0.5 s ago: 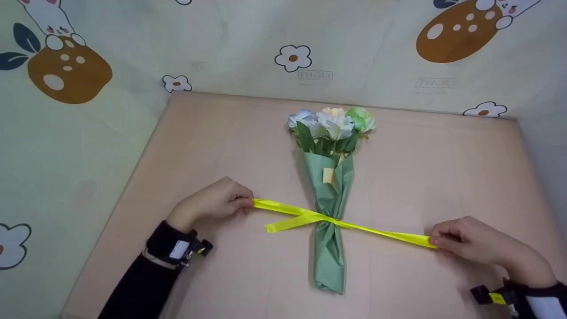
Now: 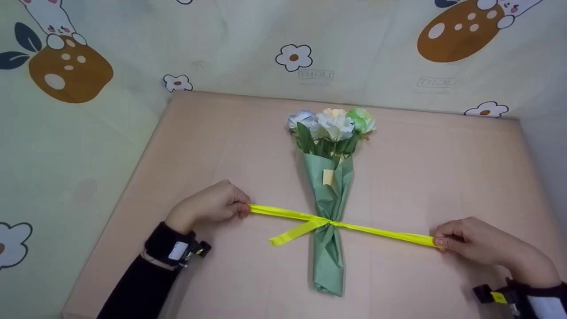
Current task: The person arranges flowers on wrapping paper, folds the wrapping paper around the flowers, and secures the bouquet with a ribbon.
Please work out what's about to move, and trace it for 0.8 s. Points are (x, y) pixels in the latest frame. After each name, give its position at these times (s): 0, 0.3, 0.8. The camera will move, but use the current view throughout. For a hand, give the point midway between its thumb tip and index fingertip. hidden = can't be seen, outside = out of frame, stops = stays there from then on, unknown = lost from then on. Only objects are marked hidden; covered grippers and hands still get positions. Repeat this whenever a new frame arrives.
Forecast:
left hand: (242, 216) (243, 216) (249, 193)
right hand: (432, 250) (433, 249) (428, 209)

